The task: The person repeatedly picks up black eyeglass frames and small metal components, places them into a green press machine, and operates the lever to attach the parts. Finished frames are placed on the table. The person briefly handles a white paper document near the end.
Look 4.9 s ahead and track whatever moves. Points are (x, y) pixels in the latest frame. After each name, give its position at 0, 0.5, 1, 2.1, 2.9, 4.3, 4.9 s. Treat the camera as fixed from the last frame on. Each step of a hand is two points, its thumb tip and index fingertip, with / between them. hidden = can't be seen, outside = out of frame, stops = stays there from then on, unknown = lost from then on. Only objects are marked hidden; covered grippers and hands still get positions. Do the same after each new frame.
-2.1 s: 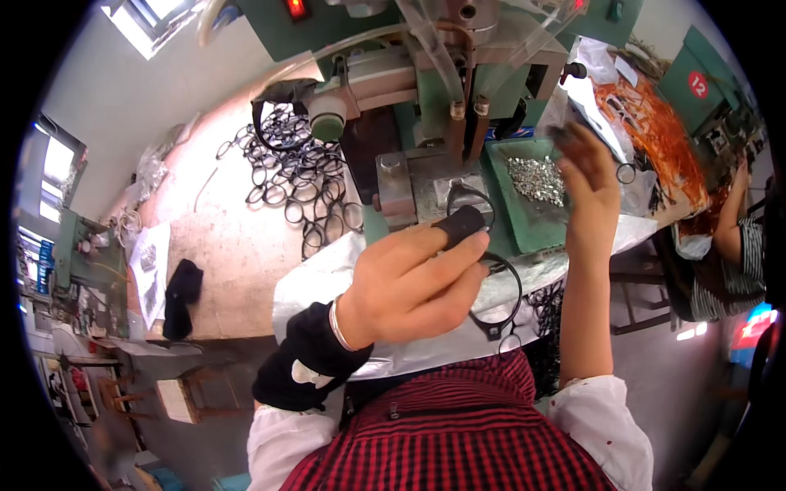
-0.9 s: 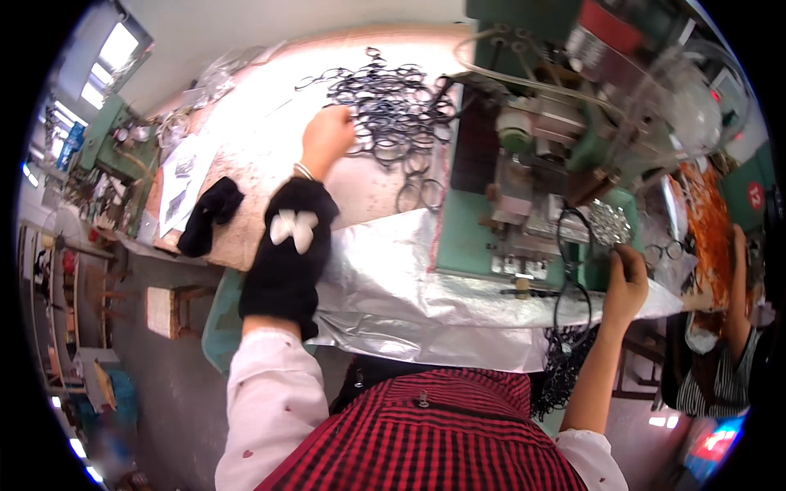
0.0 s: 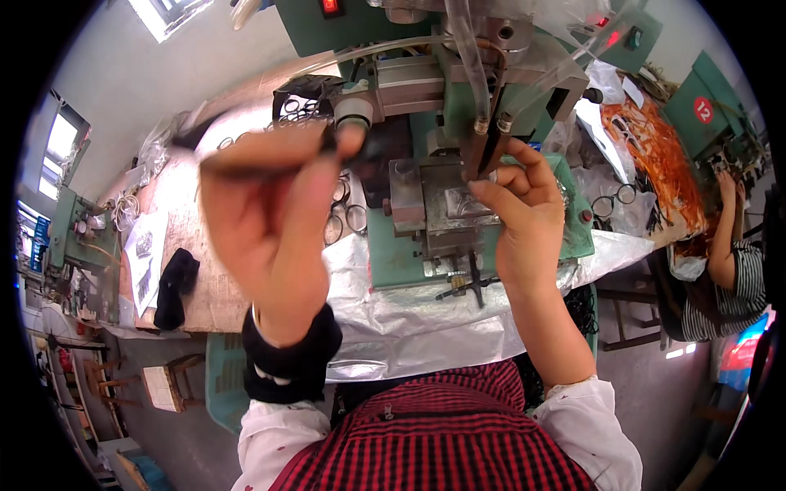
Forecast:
black eyeglass frame: (289, 160) (490, 264) (493, 258) (484, 262) (484, 262) hidden hidden
black eyeglass frame: hidden hidden hidden (281, 183) (485, 262) stops
black eyeglass frame: hidden hidden hidden hidden hidden (276, 221) (311, 187)
left hand: (316, 169)/(292, 142) (474, 276)/(485, 278) (479, 299)/(484, 289) (297, 188)/(297, 183) (465, 278)/(471, 277) (272, 208)/(270, 208) (294, 199)/(287, 182)
right hand: (477, 187)/(496, 143) (557, 217)/(553, 202) (543, 226)/(546, 221) (500, 193)/(511, 175) (542, 185)/(550, 155) (576, 259)/(577, 251) (480, 191)/(500, 152)

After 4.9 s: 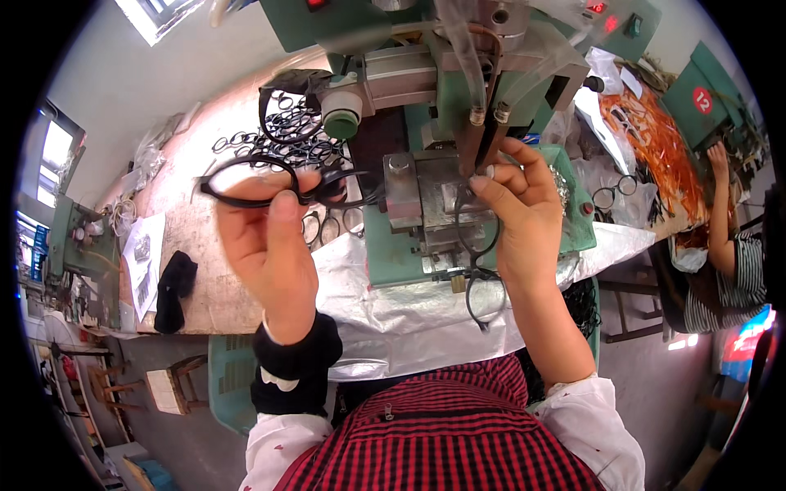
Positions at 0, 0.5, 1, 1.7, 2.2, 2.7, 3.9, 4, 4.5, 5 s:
black eyeglass frame: (298, 185) (489, 241) (473, 257) (481, 264) (481, 264) (481, 264) hidden hidden hidden hidden
black eyeglass frame: hidden hidden hidden (288, 212) (308, 198) (290, 148) (480, 264) stops
black eyeglass frame: hidden hidden hidden hidden hidden hidden hidden hidden (277, 193) (302, 197)
left hand: (282, 198)/(274, 181) (476, 281)/(488, 285) (400, 258)/(387, 229) (270, 191)/(279, 194) (318, 208)/(324, 197) (329, 146)/(341, 107) (250, 191)/(245, 199) (274, 189)/(261, 207) (269, 183)/(277, 184) (293, 205)/(284, 199)
right hand: (477, 183)/(496, 143) (587, 182)/(597, 155) (521, 192)/(525, 183) (550, 204)/(549, 194) (484, 183)/(507, 137) (492, 209)/(505, 135) (547, 206)/(548, 197) (535, 196)/(534, 185) (548, 234)/(550, 221) (472, 184)/(492, 142)

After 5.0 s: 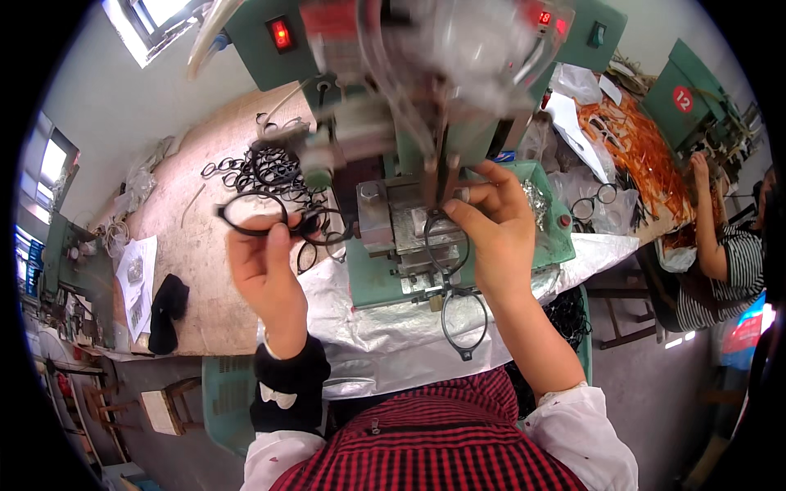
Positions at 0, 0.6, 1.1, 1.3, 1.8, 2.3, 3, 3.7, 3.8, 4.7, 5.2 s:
black eyeglass frame: (290, 221) (466, 278) (455, 281) (455, 281) (455, 281) (455, 281) (455, 281) hidden hidden hidden hidden
black eyeglass frame: hidden hidden hidden hidden (268, 246) (309, 253) (433, 304) (444, 288) stops
black eyeglass frame: hidden hidden hidden hidden hidden hidden hidden hidden hidden (290, 210) (292, 226)
left hand: (281, 228)/(274, 223) (449, 293)/(459, 295) (392, 343)/(394, 336) (242, 262)/(238, 251) (270, 260)/(265, 250) (308, 250)/(324, 248) (427, 264)/(452, 284) (449, 304)/(463, 314) (355, 270)/(359, 262) (292, 206)/(281, 204) (278, 233)/(275, 220)
right hand: (448, 207)/(468, 166) (563, 202)/(577, 176) (527, 237)/(530, 233) (540, 224)/(541, 218) (578, 263)/(581, 255) (454, 207)/(474, 168) (491, 222)/(489, 186) (528, 239)/(532, 234) (539, 238)/(541, 237) (556, 261)/(556, 253) (453, 203)/(471, 164)

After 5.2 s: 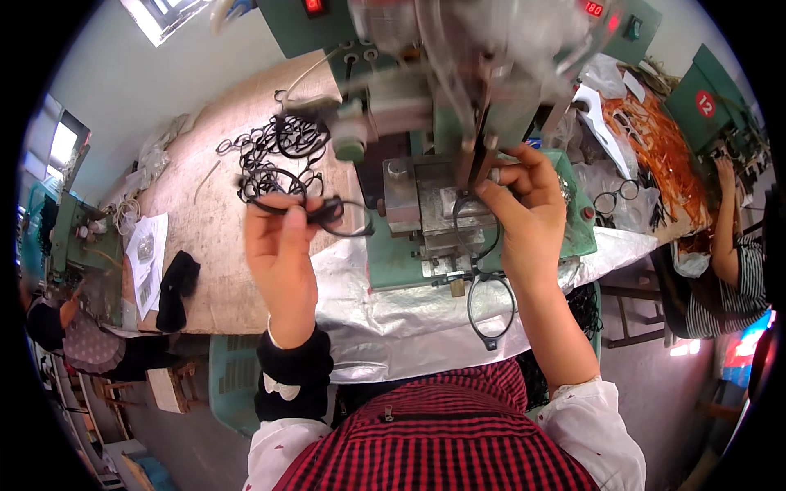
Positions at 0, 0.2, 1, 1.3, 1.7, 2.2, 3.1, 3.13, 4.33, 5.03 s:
black eyeglass frame: (309, 205) (337, 127) (487, 266) (486, 255) (487, 267) (487, 267) hidden hidden hidden hidden
black eyeglass frame: hidden hidden hidden hidden hidden (265, 212) (434, 273) (458, 292) (481, 266) (481, 266)
left hand: (294, 212)/(292, 198) (316, 136)/(296, 114) (478, 282)/(484, 279) (476, 306)/(482, 288) (250, 199)/(246, 195) (276, 223)/(272, 214) (430, 235)/(461, 235) (445, 247)/(475, 257) (258, 201)/(263, 193) (324, 237)/(335, 239)
right hand: (480, 187)/(500, 147) (474, 189)/(490, 148) (565, 226)/(565, 212) (547, 217)/(551, 209) (556, 210)/(557, 202) (575, 256)/(578, 246) (479, 210)/(500, 150) (489, 206)/(507, 148) (552, 217)/(552, 207) (482, 193)/(502, 160)

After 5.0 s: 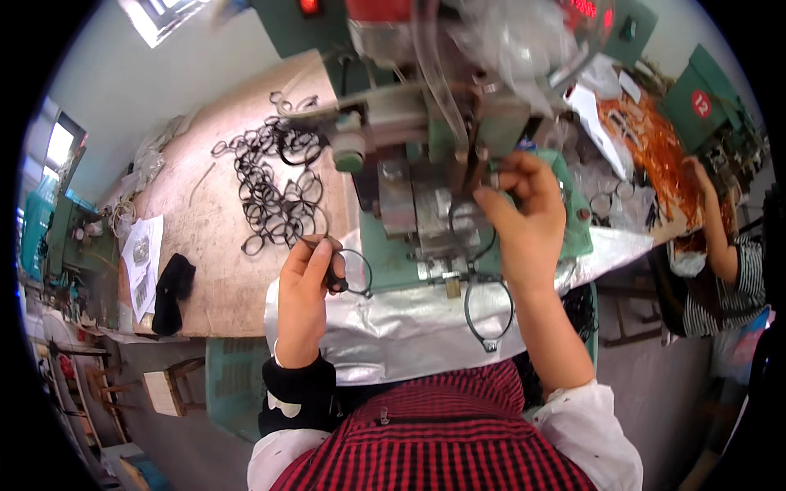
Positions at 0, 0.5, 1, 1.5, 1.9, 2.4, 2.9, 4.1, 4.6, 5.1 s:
black eyeglass frame: (329, 260) (314, 104) (359, 208) (479, 265) (482, 266) (482, 266) (482, 266) hidden hidden hidden
black eyeglass frame: hidden hidden hidden hidden hidden hidden (327, 235) (482, 264) stops
black eyeglass frame: hidden hidden hidden hidden hidden hidden hidden hidden (300, 164) (318, 210)
left hand: (321, 238)/(332, 240) (316, 118)/(308, 92) (381, 195)/(400, 193) (469, 241)/(493, 265) (357, 336)/(354, 327) (273, 204)/(276, 193) (323, 221)/(331, 224) (466, 256)/(490, 280) (312, 193)/(310, 192) (305, 199)/(310, 205)
right hand: (479, 193)/(500, 160) (463, 187)/(481, 149) (490, 221)/(504, 146) (552, 231)/(552, 223) (564, 219)/(564, 211) (572, 236)/(574, 230) (481, 187)/(498, 164) (552, 222)/(557, 216) (556, 196)/(556, 183) (577, 245)/(578, 234)

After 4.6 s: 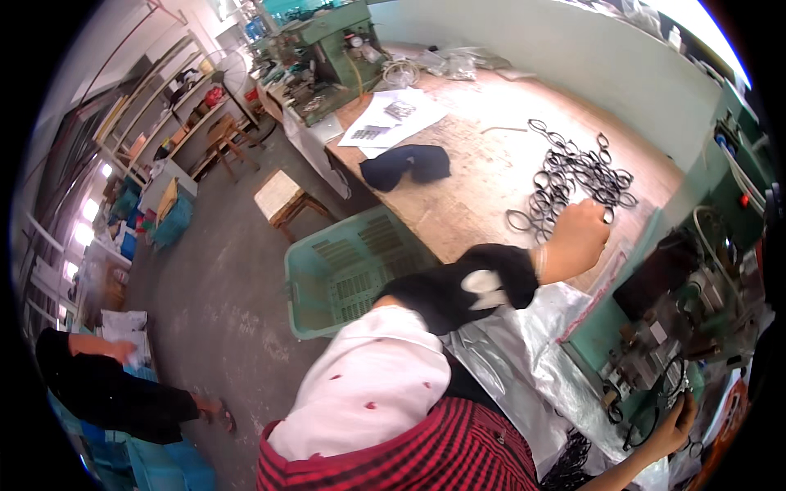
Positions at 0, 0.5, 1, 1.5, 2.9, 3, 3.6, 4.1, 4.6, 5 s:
black eyeglass frame: (602, 215) (576, 253) (580, 274) (647, 374) (641, 399) (641, 399) (641, 399) (641, 399) hidden hidden
black eyeglass frame: hidden hidden hidden (669, 292) (578, 254) (583, 234) (603, 273) (716, 265) (665, 402) (666, 398)
left hand: (599, 245)/(598, 242) (585, 241)/(582, 247) (588, 260)/(591, 258) (669, 367)/(678, 364) (581, 257)/(588, 252) (585, 240)/(588, 235) (609, 267)/(611, 263) (723, 276)/(726, 255) (647, 393)/(656, 395) (646, 402)/(655, 404)
right hand: (681, 404)/(687, 396) (661, 444)/(667, 439) (685, 358)/(706, 348) (679, 382)/(700, 363) (658, 421)/(662, 419) (657, 424)/(660, 425) (682, 359)/(703, 349) (687, 353)/(706, 340) (672, 397)/(690, 374) (664, 422)/(669, 416)

